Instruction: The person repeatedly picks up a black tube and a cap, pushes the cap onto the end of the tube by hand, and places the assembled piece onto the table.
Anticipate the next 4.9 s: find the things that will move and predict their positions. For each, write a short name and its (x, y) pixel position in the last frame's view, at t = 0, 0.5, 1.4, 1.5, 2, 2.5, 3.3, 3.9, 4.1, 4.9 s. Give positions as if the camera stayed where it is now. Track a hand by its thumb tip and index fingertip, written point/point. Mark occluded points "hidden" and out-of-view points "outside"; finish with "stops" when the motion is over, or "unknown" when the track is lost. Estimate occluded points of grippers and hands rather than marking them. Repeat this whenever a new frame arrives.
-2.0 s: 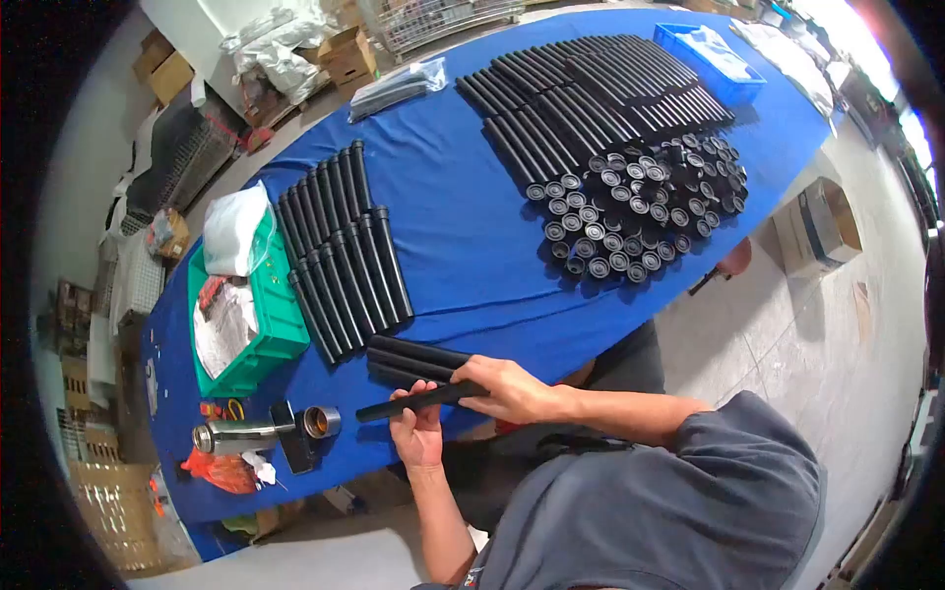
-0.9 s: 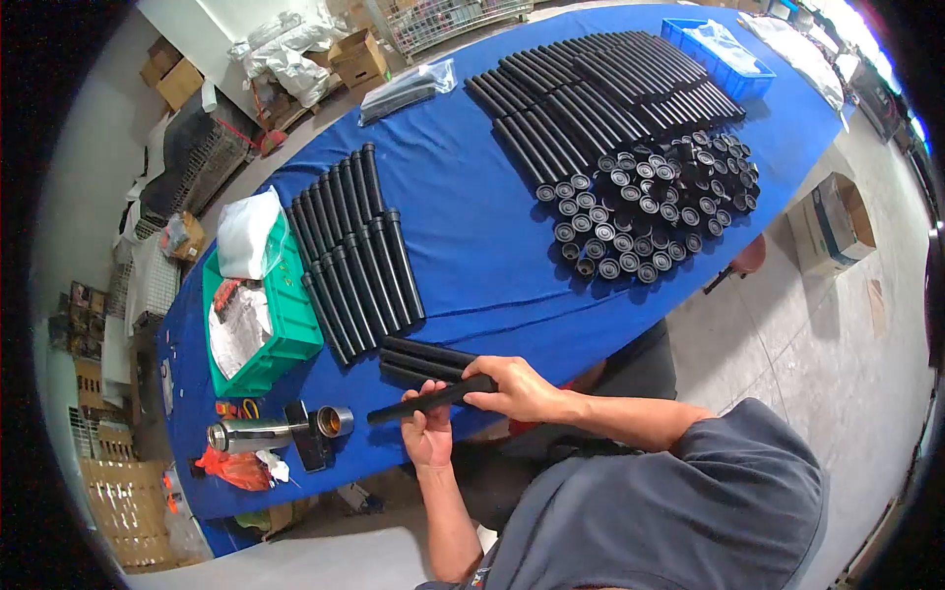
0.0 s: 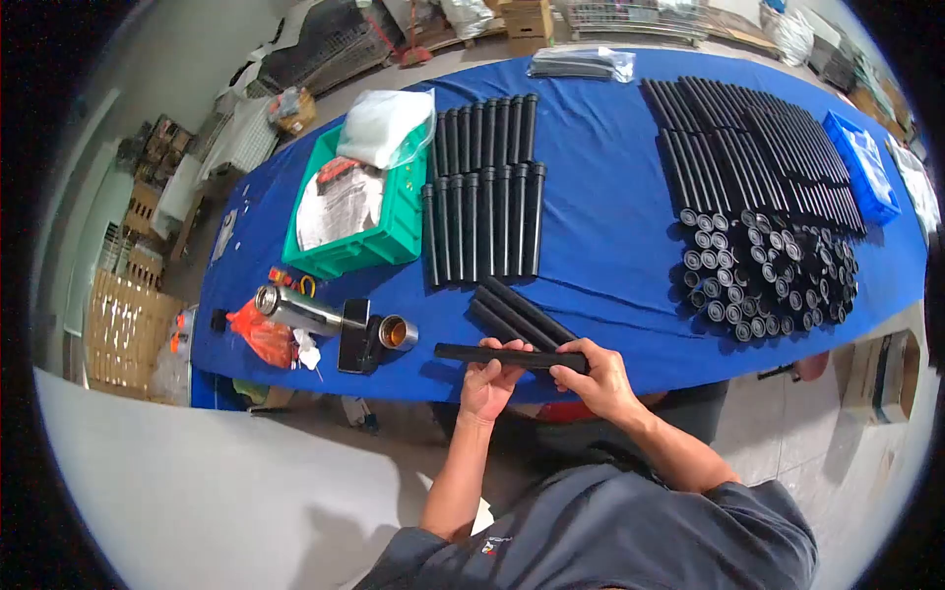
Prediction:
black tube with end cap: (511, 357) (547, 341) (563, 145) (558, 129) (546, 127) stops
black tube: (505, 330) (505, 330) (505, 330) (505, 330) (505, 330) (505, 330) (505, 330) (509, 364) stops
left hand: (496, 365)/(496, 344) (465, 348)/(491, 333) (478, 344)/(475, 356) (477, 342)/(474, 354) (484, 344)/(479, 352) (485, 344)/(481, 351) (489, 345)/(484, 335) (507, 346)/(499, 338) stops
right hand: (556, 369)/(560, 352) (597, 347)/(600, 314) (560, 147)/(566, 154) (551, 129)/(561, 138) (540, 131)/(555, 137) (532, 131)/(549, 141) (614, 311)/(618, 296) (644, 333)/(649, 323) (734, 274)/(742, 264) (739, 266)/(745, 250)

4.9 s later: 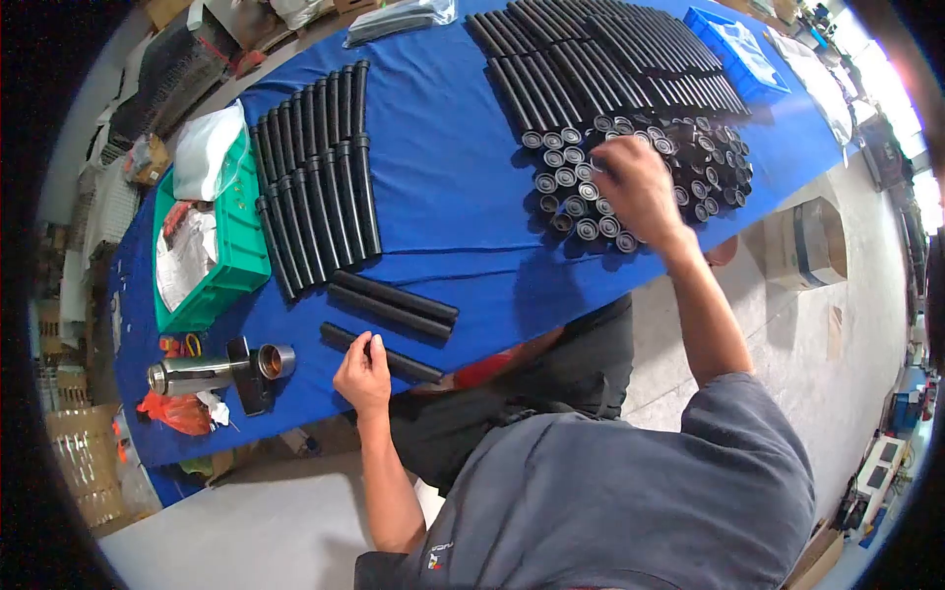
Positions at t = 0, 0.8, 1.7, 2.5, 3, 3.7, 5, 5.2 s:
black tube: (382, 354) (382, 354) (382, 354) (382, 354) (382, 354) (381, 351) (459, 425) (464, 424)
left hand: (376, 336)/(367, 335) (373, 338)/(367, 336) (374, 338)/(366, 335) (374, 338)/(365, 336) (374, 339)/(366, 335) (379, 340)/(365, 337) (458, 436)/(434, 412) (458, 451)/(448, 430)
right hand: (597, 177)/(600, 158) (532, 146)/(529, 134) (554, 191)/(535, 176) (501, 214)/(479, 200) (492, 241)/(470, 213) (523, 290)/(528, 239) (456, 418)/(457, 416) (467, 435)/(450, 417)

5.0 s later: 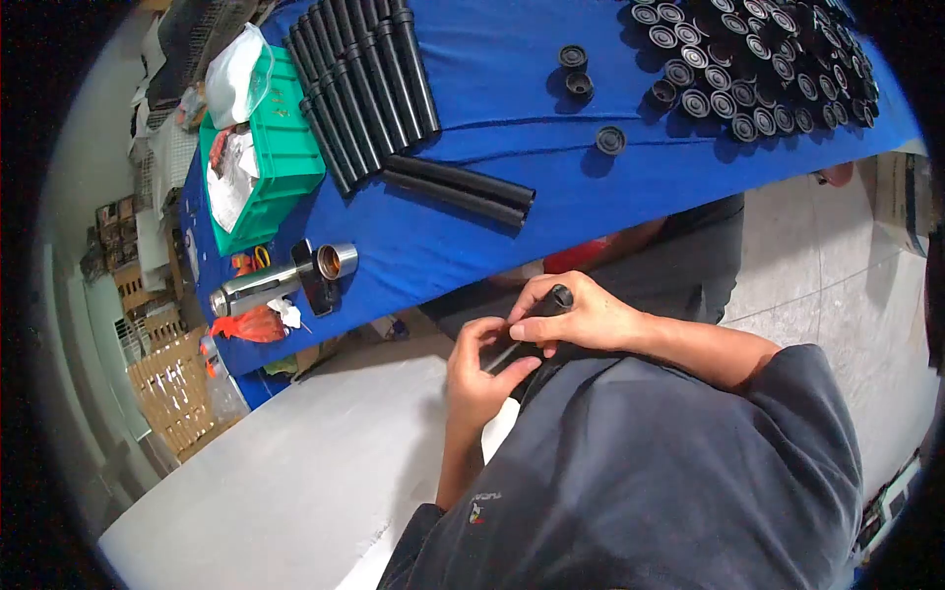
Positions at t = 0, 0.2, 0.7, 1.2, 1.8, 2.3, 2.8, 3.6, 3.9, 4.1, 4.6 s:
black tube: (526, 333) (532, 333) (520, 349) (477, 318) (502, 340) (462, 307) (435, 302) (436, 302) (436, 298) (439, 293) (451, 264)
round black cap: (610, 142) (610, 142) (610, 142) (610, 142) (610, 142) (610, 142) (584, 189) (529, 286) (526, 284) (527, 280) (543, 251)
left hand: (523, 346)/(497, 317) (521, 365)/(512, 338) (510, 363)/(522, 351) (405, 321)/(415, 290) (455, 346)/(479, 343) (432, 326)/(445, 292) (409, 307)/(427, 287) (467, 298)/(459, 276) (473, 292)/(469, 272) (477, 284)/(475, 266) (452, 279)/(450, 234)
right hand: (515, 332)/(521, 327) (524, 356)/(510, 329) (532, 363)/(514, 341) (524, 344)/(499, 295) (516, 357)/(504, 315) (506, 285)/(509, 284) (615, 155)/(593, 119) (533, 305)/(516, 267) (535, 302)/(519, 264) (533, 298)/(517, 260) (518, 270)/(518, 242)

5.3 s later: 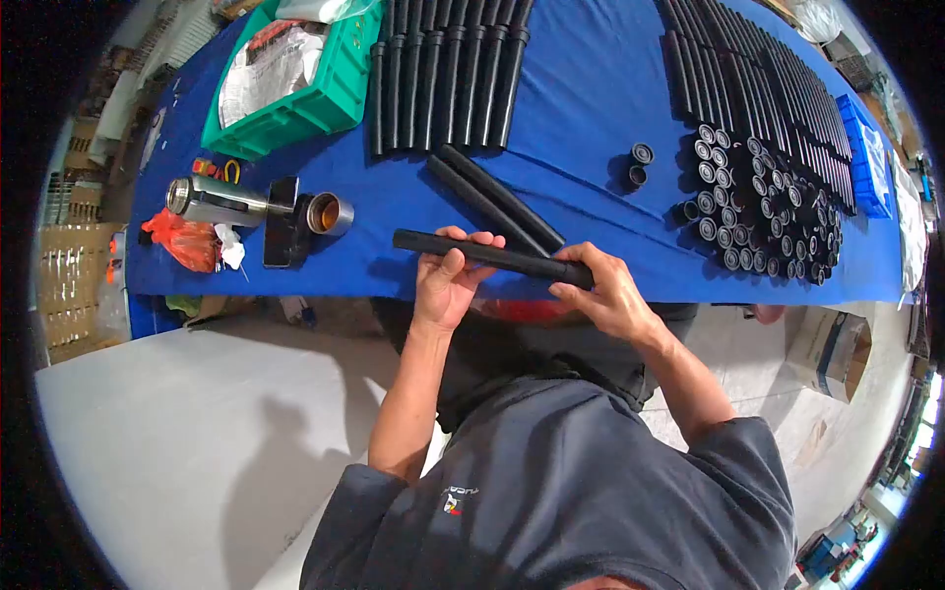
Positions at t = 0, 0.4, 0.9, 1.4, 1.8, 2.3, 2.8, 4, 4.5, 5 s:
black tube: (492, 257) (487, 256) (485, 253) (487, 258) (487, 255) (484, 254) (566, 211) (551, 221) (542, 218) (523, 226)
round black cap: (582, 276) (577, 276) (576, 272) (578, 282) (581, 272) (580, 270) (634, 254) (633, 243) (631, 247) (587, 180)
clear plastic bag with white contents: (325, 7) (325, 7) (325, 7) (325, 7) (325, 7) (325, 7) (325, 7) outside (280, 17) (280, 17)
left hand: (456, 254)/(461, 235) (455, 254)/(454, 231) (455, 253)/(453, 234) (450, 255)/(452, 234) (454, 258)/(450, 234) (452, 257)/(450, 235) (384, 58)/(410, 55) (251, 3)/(258, 4) (339, 38)/(336, 29) (475, 282)/(470, 256)
right hand: (556, 290)/(562, 258) (550, 291)/(558, 254) (544, 282)/(552, 256) (544, 287)/(553, 255) (551, 276)/(552, 264) (550, 272)/(550, 257) (638, 253)/(622, 240) (631, 248)/(615, 237) (627, 252)/(614, 237) (584, 223)/(559, 180)

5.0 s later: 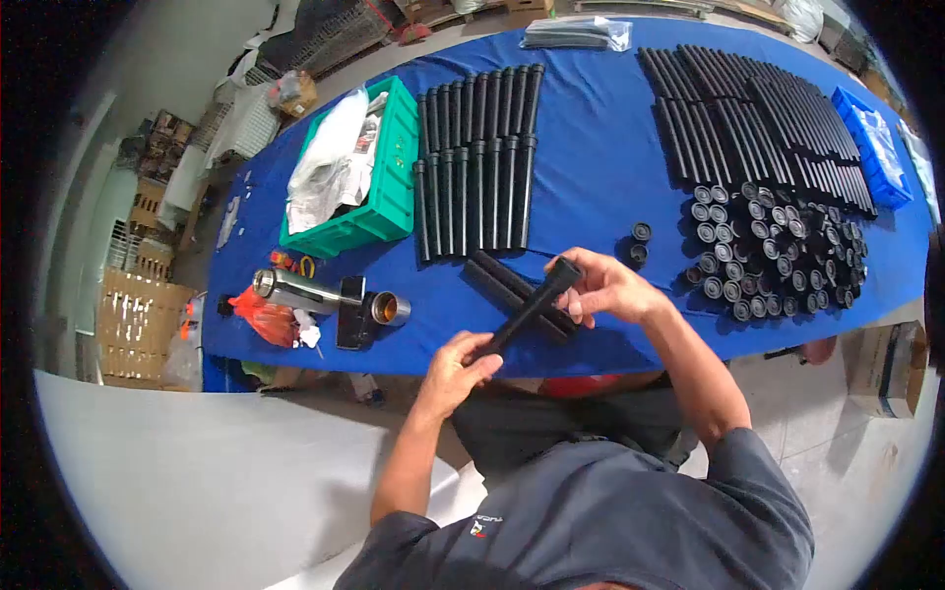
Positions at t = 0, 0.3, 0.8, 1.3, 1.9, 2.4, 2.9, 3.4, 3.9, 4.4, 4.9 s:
black tube: (527, 314) (515, 325) (521, 314) (526, 287) (416, 113) (420, 117) stops
black tube: (512, 299) (512, 299) (512, 299) (512, 299) (512, 299) (512, 299) (512, 299) (512, 299) (511, 313) (496, 329) (495, 331)
round black cap: (565, 273) (533, 255) (541, 246) (542, 238) (416, 82) (419, 88) stops
round black cap: (638, 252) (638, 252) (638, 252) (638, 252) (638, 252) (638, 252) (638, 252) (638, 252) (638, 252) (638, 252) (646, 294)
left hand: (498, 361)/(495, 340) (497, 350)/(517, 345) (496, 335)/(527, 338) (526, 334)/(516, 317) (427, 115)/(413, 119) (431, 120)/(418, 125) (438, 123)/(421, 126) (453, 139)/(439, 127) (506, 316)/(488, 288) (501, 317)/(491, 312) (498, 319)/(489, 318)
right hand: (571, 307)/(552, 274) (547, 265)/(524, 250) (544, 255)/(521, 234) (545, 248)/(524, 218) (531, 262)/(520, 249) (532, 264)/(519, 251) (531, 263)/(520, 251) (535, 255)/(524, 253) (538, 255)/(529, 249) (640, 265)/(664, 245) (633, 298)/(651, 283)

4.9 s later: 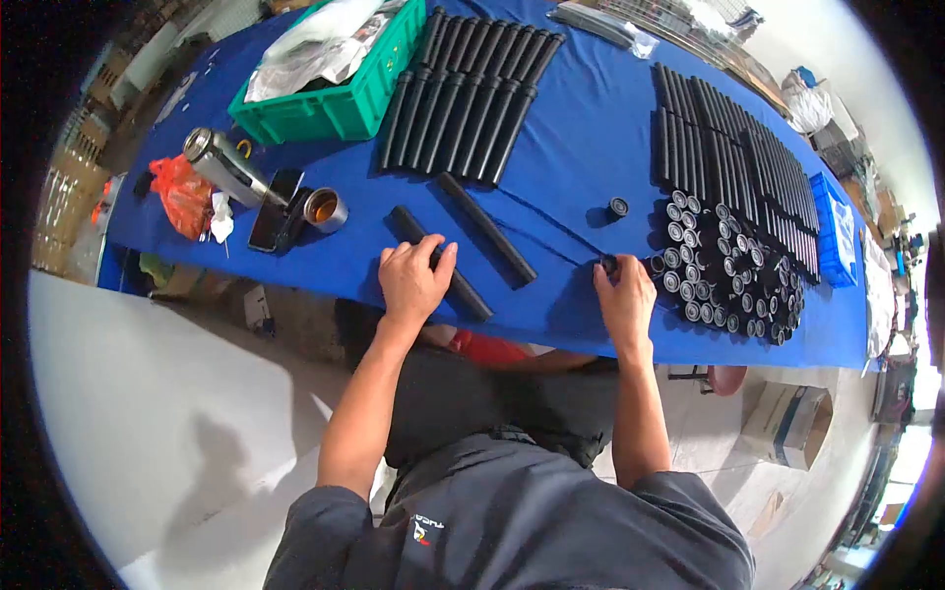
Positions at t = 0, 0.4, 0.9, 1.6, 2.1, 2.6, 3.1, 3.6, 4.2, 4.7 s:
black tube: (442, 263) (440, 272) (512, 390) (462, 421) (444, 371) (450, 394) (443, 408) (452, 338) (430, 361) (445, 361)
round black cap: (611, 267) (607, 265) (607, 265) (607, 265) (607, 265) (607, 265) (607, 265) (607, 265) (605, 278) (538, 376)
left hand: (453, 248)/(442, 244) (441, 264)/(432, 252) (496, 398)/(483, 358) (455, 420)/(463, 412) (433, 364)/(441, 348) (393, 388)/(407, 387) (384, 391)/(399, 403) (470, 356)/(481, 320) (418, 356)/(439, 342) (478, 370)/(475, 341)
right hand: (598, 267)/(619, 257) (533, 354)/(553, 305) (522, 387)/(520, 385) (502, 423)/(489, 394) (496, 410)/(494, 371) (510, 405)/(497, 370) (501, 413)/(506, 391) (541, 357)/(560, 324) (603, 287)/(617, 272) (529, 389)/(532, 362)

